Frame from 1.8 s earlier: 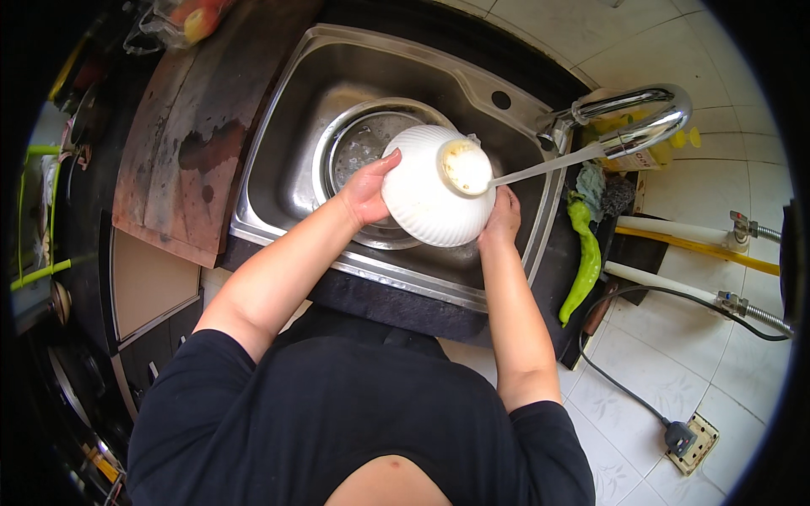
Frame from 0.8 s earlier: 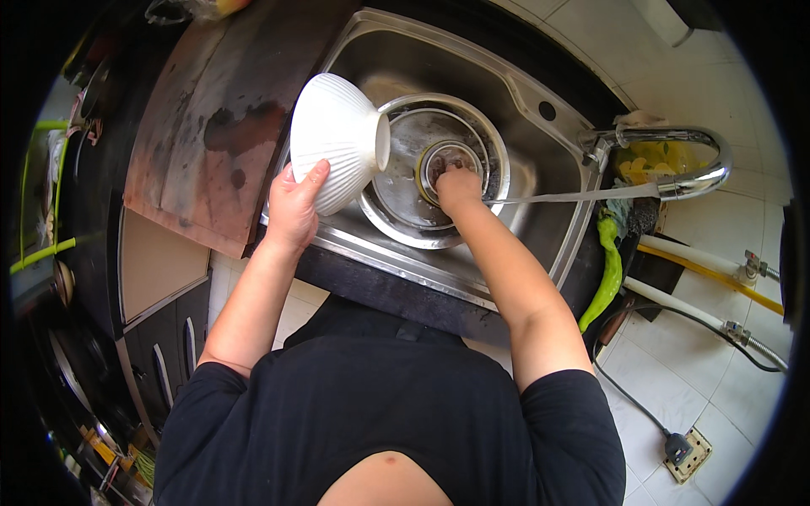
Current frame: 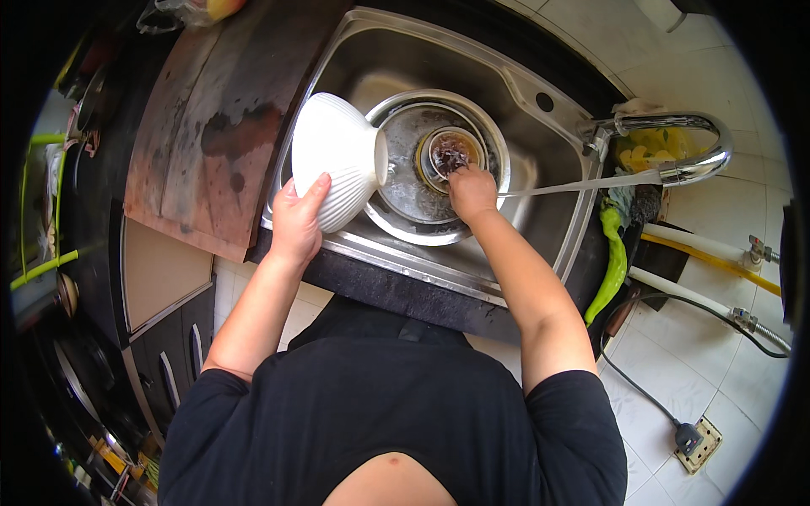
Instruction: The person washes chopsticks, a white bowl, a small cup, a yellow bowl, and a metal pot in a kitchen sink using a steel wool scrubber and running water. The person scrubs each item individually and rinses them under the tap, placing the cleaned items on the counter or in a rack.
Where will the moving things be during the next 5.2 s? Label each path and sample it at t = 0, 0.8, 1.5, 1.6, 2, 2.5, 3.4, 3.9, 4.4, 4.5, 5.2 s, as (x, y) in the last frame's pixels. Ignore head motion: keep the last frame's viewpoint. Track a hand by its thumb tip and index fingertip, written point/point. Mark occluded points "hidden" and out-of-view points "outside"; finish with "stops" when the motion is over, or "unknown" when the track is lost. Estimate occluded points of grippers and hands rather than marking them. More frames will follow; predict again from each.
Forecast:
large white ribbed bowl: (337, 159) (351, 164) (349, 164) (359, 165) (431, 177) (459, 171) (471, 184) (361, 119) (349, 156) (347, 149) (354, 136)
small blue and white cup: (453, 153) (517, 206) (454, 164) (453, 161) (453, 161) (453, 161) (453, 161) (453, 161) (451, 162) (453, 167) (453, 169)
steel wool scrubber: hidden (515, 249) (491, 198) (487, 190) (492, 137) (480, 141) (502, 138) (486, 200) (477, 195) (475, 194) (463, 188)
left hand: (324, 177)/(329, 163) (336, 175)/(342, 164) (324, 173)/(332, 156) (329, 171)/(339, 155) (410, 172)/(418, 160) (447, 151)/(456, 148) (448, 151)/(461, 153) (350, 133)/(349, 117) (346, 183)/(348, 175) (344, 180)/(347, 174) (348, 170)/(352, 164)
right hand: (458, 187)/(457, 186) (535, 226)/(523, 209) (480, 183)/(481, 171) (503, 177)/(505, 168) (474, 158)/(481, 136) (483, 149)/(487, 134) (512, 140)/(497, 131) (495, 191)/(495, 193) (459, 193)/(463, 194) (459, 197)/(466, 197) (462, 163)/(481, 154)

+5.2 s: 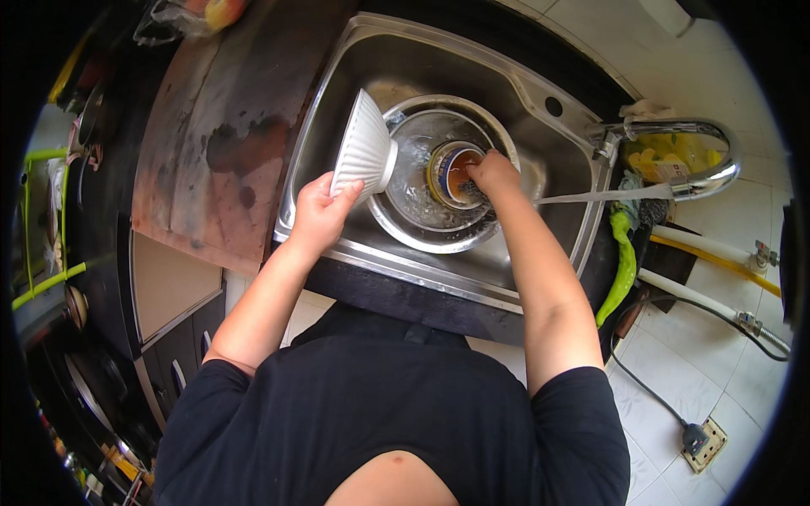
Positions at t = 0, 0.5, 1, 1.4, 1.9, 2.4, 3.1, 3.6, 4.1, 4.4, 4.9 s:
large white ribbed bowl: (364, 148) (334, 156) (347, 160) (353, 162) (361, 165) (363, 167) (368, 169) (421, 138) (447, 166) (471, 175) (471, 175)
small blue and white cup: (463, 175) (463, 173) (465, 171) (467, 167) (464, 164) (465, 164) (458, 166) (531, 217) (528, 244) (528, 249) (589, 254)
steel wool scrubber: (473, 194) (489, 193) (481, 198) (479, 201) (474, 201) (473, 199) (477, 207) (526, 273) (512, 299) (517, 299) (600, 271)
left hand: (360, 184)/(363, 176) (340, 198)/(345, 189) (353, 198)/(358, 192) (358, 199)/(362, 192) (363, 201)/(368, 196) (360, 204)/(364, 199) (363, 204)/(366, 199) (422, 197)/(431, 182) (430, 218)/(441, 201) (505, 258)/(501, 219) (574, 263)/(568, 232)
right hand: (472, 169)/(491, 159) (483, 174)/(494, 167) (475, 179)/(478, 188) (472, 185)/(479, 194) (473, 177)/(479, 174) (477, 177)/(481, 173) (478, 177)/(479, 174) (524, 235)/(504, 239) (534, 260)/(528, 247) (540, 252)/(532, 243) (636, 249)/(636, 243)

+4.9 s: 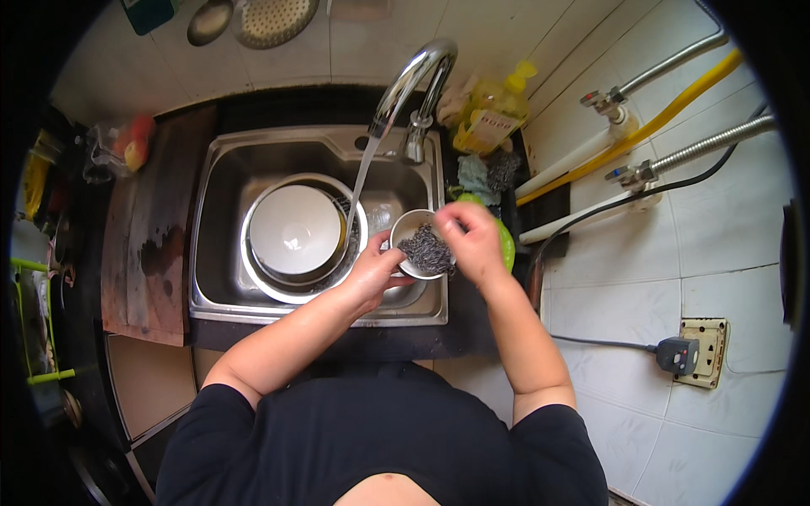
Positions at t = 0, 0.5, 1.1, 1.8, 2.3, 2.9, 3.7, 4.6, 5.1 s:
small blue and white cup: (421, 243) (487, 127) (495, 112) (356, 243) (338, 226) (344, 211) (350, 232) (354, 219) (363, 210)
steel wool scrubber: (427, 249) (492, 136) (504, 120) (361, 252) (332, 257) (340, 249) (353, 239) (364, 232) (392, 191)
left hand: (406, 256)/(401, 235) (469, 126)/(455, 118) (484, 104)/(473, 102) (343, 236)/(337, 223) (316, 218)/(314, 214) (328, 209)/(320, 201) (339, 227)/(333, 213) (330, 211)/(351, 211) (334, 202)/(348, 198)
right hand: (452, 211)/(455, 207) (521, 58)/(515, 65) (513, 63)/(510, 70) (365, 262)/(358, 238) (342, 256)/(331, 243) (342, 240)/(337, 235) (356, 247)/(353, 241) (351, 239)/(349, 227) (390, 205)/(393, 196)

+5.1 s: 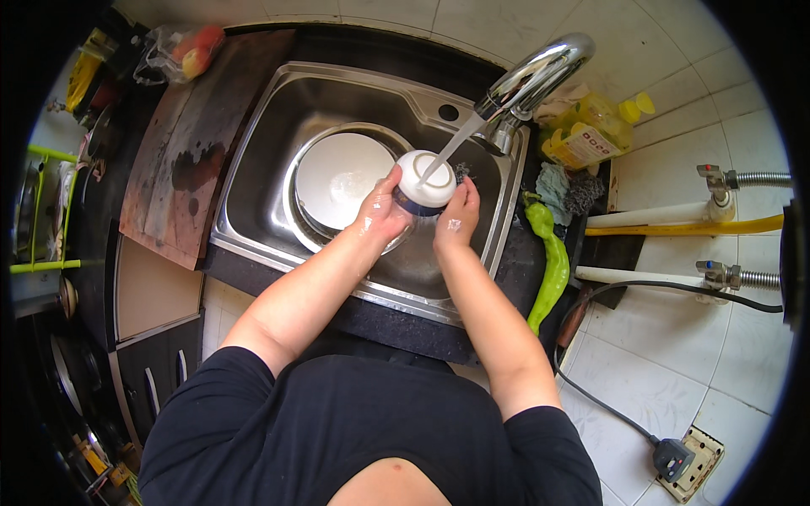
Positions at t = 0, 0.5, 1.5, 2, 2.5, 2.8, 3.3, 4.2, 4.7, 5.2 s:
small blue and white cup: (424, 182) (419, 191) (395, 203) (405, 186) (401, 199) (401, 201) (393, 194) (423, 192) (424, 198) (414, 204)
steel wool scrubber: (461, 172) (452, 212) (402, 211) (404, 212) (405, 214) (408, 212) (432, 225) (422, 234) (415, 243) (419, 244)
left hand: (394, 165)/(411, 165) (390, 172)/(404, 170) (387, 189)/(384, 175) (387, 182)/(380, 169) (390, 188)/(386, 175) (390, 192)/(385, 178) (387, 209)/(383, 194) (413, 196)/(412, 197) (400, 201)/(397, 190) (385, 210)/(390, 181)
right hand: (455, 186)/(460, 177) (449, 171)/(428, 174) (404, 225)/(399, 220) (391, 223)/(387, 215) (407, 225)/(403, 221) (410, 227)/(408, 222) (423, 204)/(446, 213) (446, 207)/(458, 193) (427, 213)/(423, 215) (428, 222)/(433, 220)

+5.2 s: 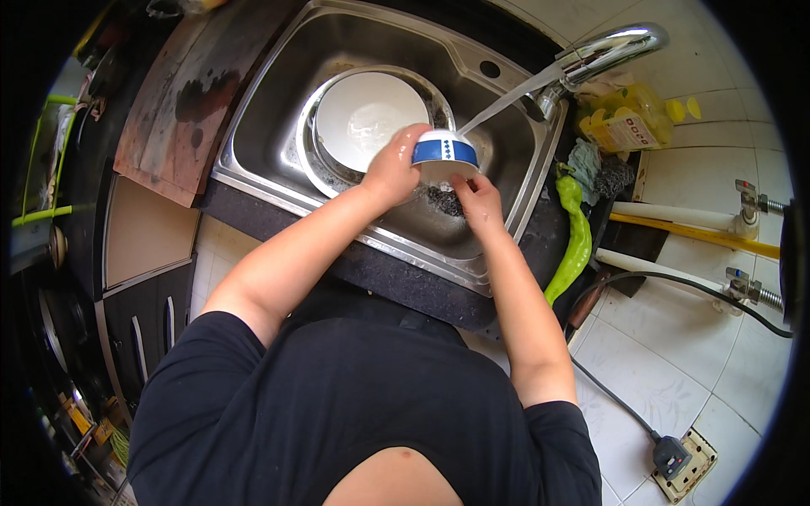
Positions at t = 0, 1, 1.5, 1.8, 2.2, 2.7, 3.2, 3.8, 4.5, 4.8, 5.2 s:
small blue and white cup: (444, 156) (550, 165) (649, 120) (650, 120) (557, 167) (451, 183) (446, 196) (452, 180) (437, 185) (440, 160) (428, 161)
steel wool scrubber: (442, 199) (547, 181) (653, 138) (652, 138) (556, 180) (430, 210) (452, 201) (428, 208) (447, 188) (414, 190) (438, 183)
left hand: (413, 157)/(423, 127) (532, 166)/(528, 144) (642, 114)/(631, 100) (646, 113)/(637, 100) (544, 152)/(539, 138) (434, 167)/(428, 159) (442, 179)/(438, 169) (436, 175)/(432, 162) (424, 170)/(423, 152) (419, 158)/(419, 144) (409, 119)/(442, 133)
right hand: (456, 177)/(458, 176) (639, 161)/(649, 149) (676, 83)/(667, 80) (673, 86)/(665, 83) (613, 122)/(611, 122) (429, 223)/(428, 207) (454, 219)/(452, 211) (436, 215)/(433, 207) (449, 210)/(450, 205) (427, 198)/(422, 188) (428, 192)/(413, 176)

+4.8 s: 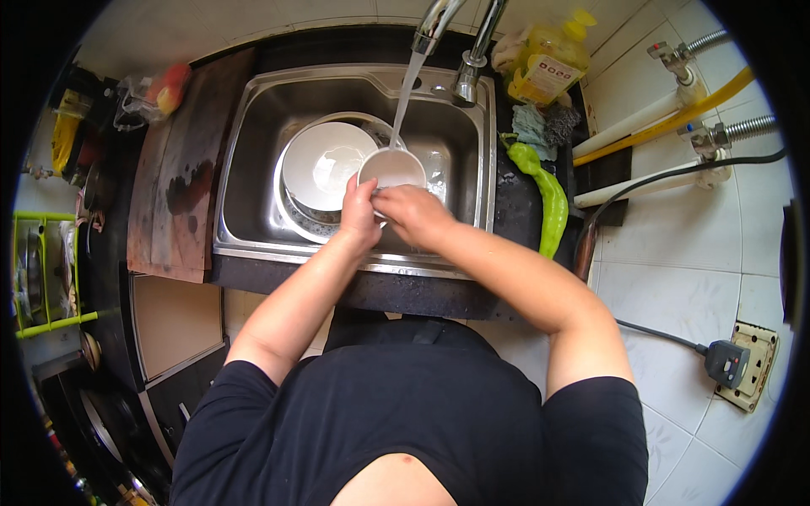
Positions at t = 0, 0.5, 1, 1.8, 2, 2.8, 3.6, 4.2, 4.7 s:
large white ribbed bowl: (327, 164) (327, 164) (327, 164) (327, 164) (327, 164) (327, 164) (327, 164) (351, 168) (361, 171)
small blue and white cup: (392, 177) (382, 181) (384, 161) (389, 165) (374, 160) (385, 152) (183, 187) stops
steel wool scrubber: (378, 210) (398, 197) (419, 184) (415, 186) (415, 186) (382, 181) (370, 218) (374, 213) (359, 199)
left hand: (375, 182)/(373, 171) (355, 153)/(388, 154) (348, 145)/(380, 143) (373, 162)/(387, 158) (347, 145)/(367, 142) (373, 156)/(369, 154) (186, 199)/(199, 196) (347, 216)/(352, 205) (344, 194)/(351, 182)
right hand: (392, 213)/(385, 205) (394, 208)/(376, 199) (416, 130)/(398, 138) (398, 126)/(395, 129) (406, 143)/(387, 152) (375, 189)/(376, 179) (364, 198)/(360, 212) (369, 184)/(371, 200) (359, 215)/(351, 192)

